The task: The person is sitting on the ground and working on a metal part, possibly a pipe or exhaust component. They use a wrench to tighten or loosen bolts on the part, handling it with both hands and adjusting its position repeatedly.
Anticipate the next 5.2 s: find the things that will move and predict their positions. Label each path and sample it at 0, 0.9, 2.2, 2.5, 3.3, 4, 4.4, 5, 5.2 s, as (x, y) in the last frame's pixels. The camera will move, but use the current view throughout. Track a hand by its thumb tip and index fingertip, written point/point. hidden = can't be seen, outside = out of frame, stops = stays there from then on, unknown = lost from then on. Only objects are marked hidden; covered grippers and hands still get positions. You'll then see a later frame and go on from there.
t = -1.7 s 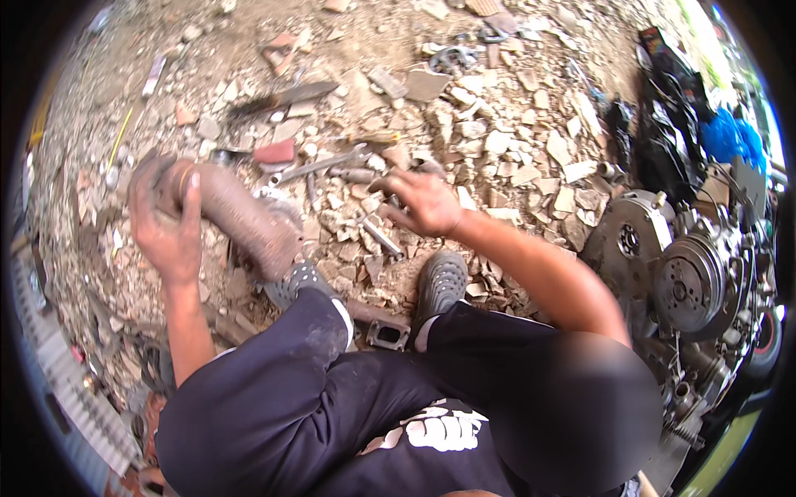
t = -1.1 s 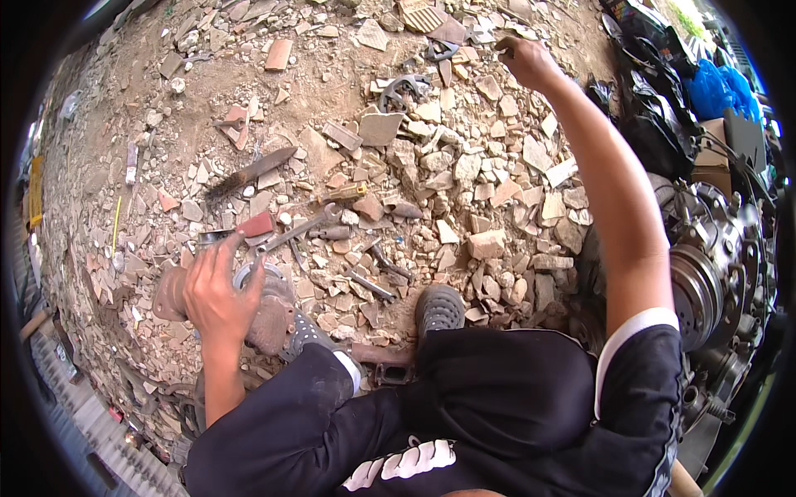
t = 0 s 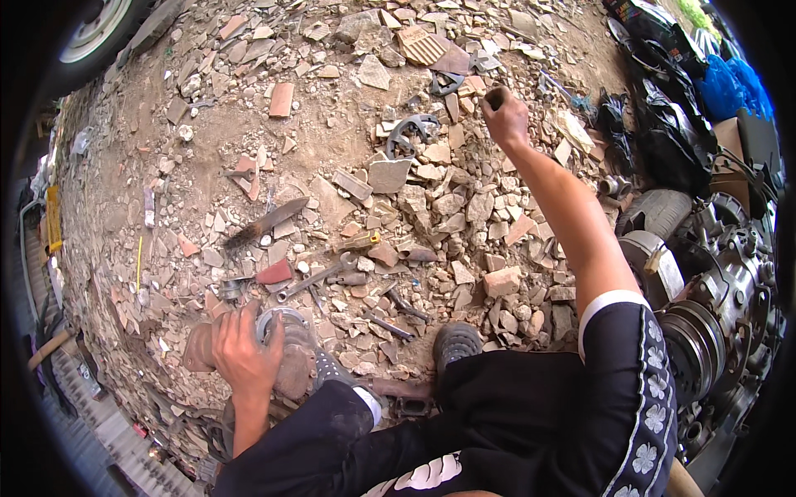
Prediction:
rusty curved exhaust pipe assembly: (261, 355) (233, 364) (264, 324) (258, 337) (251, 341) stops
left hand: (273, 319)/(252, 302) (214, 380)/(199, 375) (276, 348)/(265, 333) (266, 368)/(256, 359) (281, 387)/(273, 381) (282, 388)/(275, 380) stops
right hand: (481, 101)/(489, 99) (356, 311)/(356, 296) (294, 335)/(286, 329) (298, 329)/(289, 313) (292, 384)/(265, 382) (294, 387)/(267, 379) stops

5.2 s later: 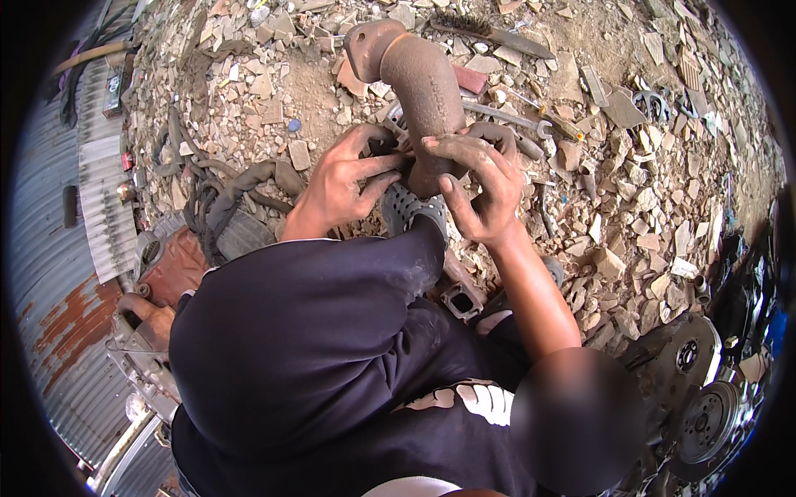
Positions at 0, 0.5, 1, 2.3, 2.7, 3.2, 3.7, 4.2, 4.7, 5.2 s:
small silver wrench: (517, 215) (517, 215) (517, 215) (517, 215) (517, 215) (517, 215) (517, 215) (537, 184) (504, 196) (491, 167)
left hand: (389, 176)/(403, 158) (393, 170)/(399, 153) (391, 170)/(397, 153) (390, 171)/(397, 157) (389, 172)/(394, 158) (387, 173)/(399, 149) (383, 171)/(395, 153) (389, 173)/(396, 154) (395, 175)/(397, 140) (424, 200)/(412, 138)
right hand: (443, 177)/(435, 145) (443, 177)/(435, 146) (442, 174)/(434, 145) (444, 172)/(434, 147) (444, 170)/(434, 146) (443, 171)/(433, 148) (465, 161)/(461, 145) (509, 196)/(522, 200) (507, 179)/(511, 167) (508, 155)/(508, 148)

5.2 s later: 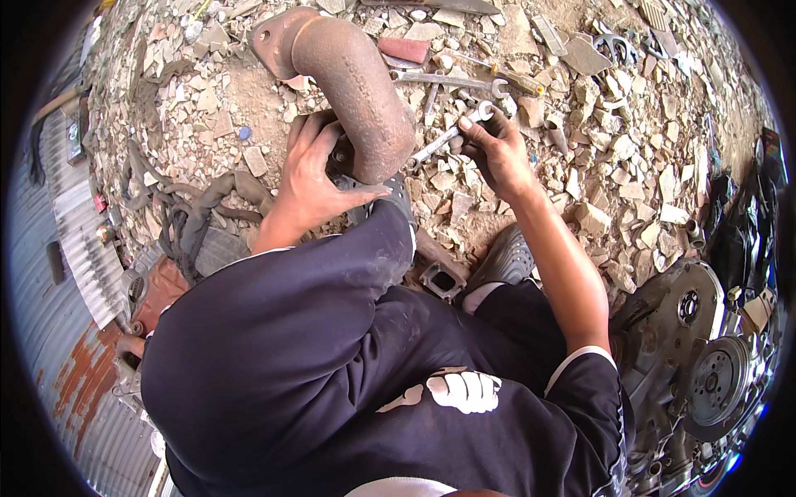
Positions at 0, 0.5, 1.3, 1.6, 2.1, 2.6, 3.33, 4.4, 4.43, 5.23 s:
small silver wrench: (444, 138) (447, 136) (416, 161) (412, 161) (408, 166) (403, 182) (408, 164) (416, 163) (416, 164) (425, 169)
left hand: (379, 186)/(353, 124) (386, 180)/(357, 125) (389, 174)/(358, 120) (387, 172)/(357, 120) (391, 180)/(353, 122) (400, 190)/(353, 120) (400, 179)/(354, 125) (404, 183)/(355, 128) stops
right hand: (463, 122)/(462, 115) (450, 138)/(445, 156) (419, 174)/(429, 164) (419, 171)/(423, 157) (410, 171)/(420, 157) (404, 183)/(403, 198) (417, 171)/(420, 157) (423, 174)/(440, 152) (423, 174)/(441, 154) (430, 178)/(442, 171)

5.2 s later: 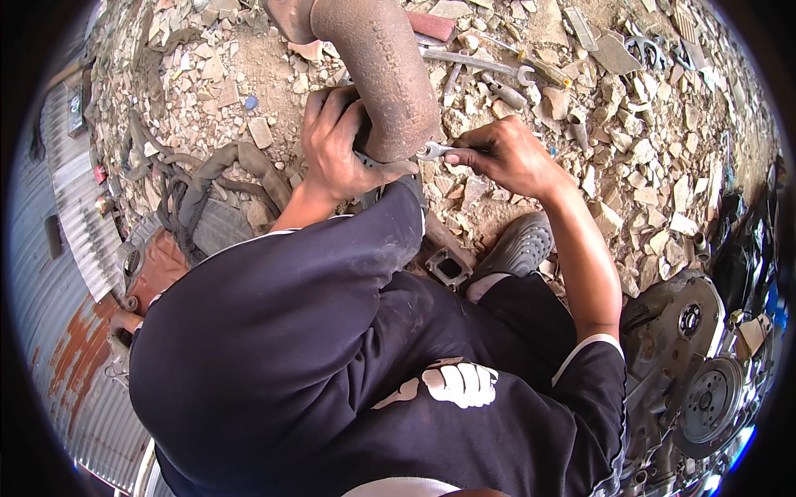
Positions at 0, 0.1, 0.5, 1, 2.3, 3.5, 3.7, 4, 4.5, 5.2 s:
small silver wrench: (442, 150) (439, 150) (424, 162) (439, 167) (430, 145) (436, 147) (437, 147) (430, 145) (414, 161) (460, 144)
right hand: (448, 161)/(460, 155) (445, 160)/(460, 154) (420, 174)/(419, 187) (443, 171)/(442, 170) (443, 142)/(444, 128) (450, 145)/(462, 129) (448, 146)/(459, 129) (439, 144)/(451, 127) (417, 165)/(408, 194) (468, 149)/(456, 131)

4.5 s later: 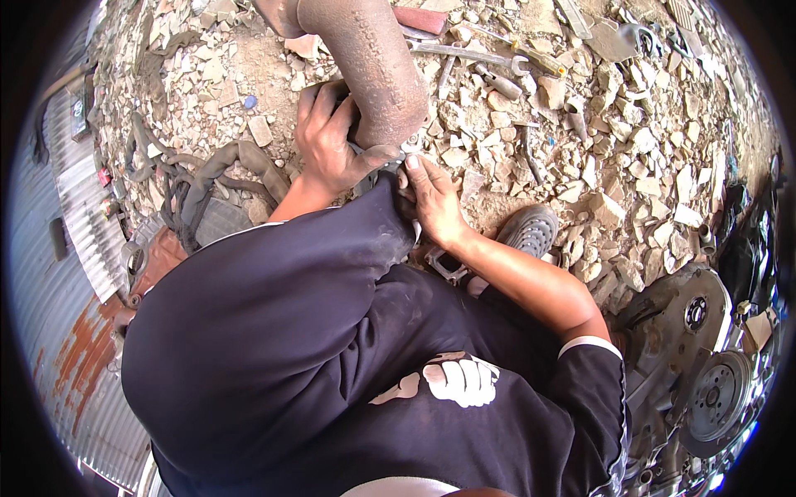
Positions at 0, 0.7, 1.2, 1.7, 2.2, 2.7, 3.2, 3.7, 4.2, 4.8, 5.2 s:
small silver wrench: (410, 153) (456, 135) (437, 127) (434, 134) (417, 153) (417, 165) (436, 136) (435, 132) (416, 152) (429, 140) (429, 140)
right hand: (413, 157)/(405, 186) (464, 140)/(451, 122) (451, 132)/(456, 117) (442, 140)/(454, 129) (416, 157)/(429, 165) (425, 169)/(416, 182) (442, 140)/(447, 135) (441, 136)/(447, 132) (420, 157)/(419, 152) (431, 147)/(434, 143) (430, 147)/(434, 140)

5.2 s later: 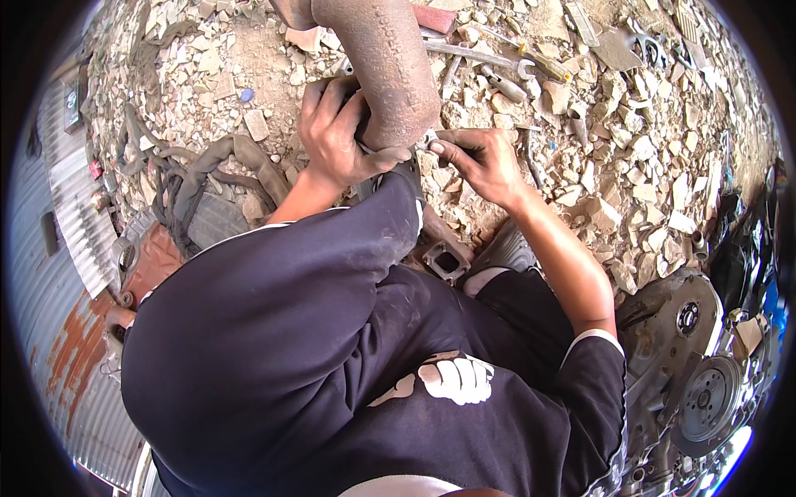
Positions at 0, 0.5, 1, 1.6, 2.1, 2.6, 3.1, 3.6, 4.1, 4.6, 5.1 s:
rusty curved exhaust pipe assembly: (387, 56) (388, 55) (382, 55) (386, 51) (380, 54) (377, 58) (370, 64) (361, 66) (353, 73) (367, 61) (361, 65)
small silver wrench: (432, 140) (430, 138) (424, 143) (434, 179) (433, 134) (430, 138) (427, 143) (425, 152) (417, 162) (436, 136) (426, 150)
right hand: (433, 148)/(435, 141) (427, 146)/(431, 144) (423, 148)/(428, 154) (429, 179)/(426, 193) (432, 142)/(444, 141) (431, 144)/(438, 140) (434, 145)/(442, 136) (427, 156)/(438, 150) (414, 164)/(418, 176) (446, 144)/(452, 138) (429, 159)/(439, 159)

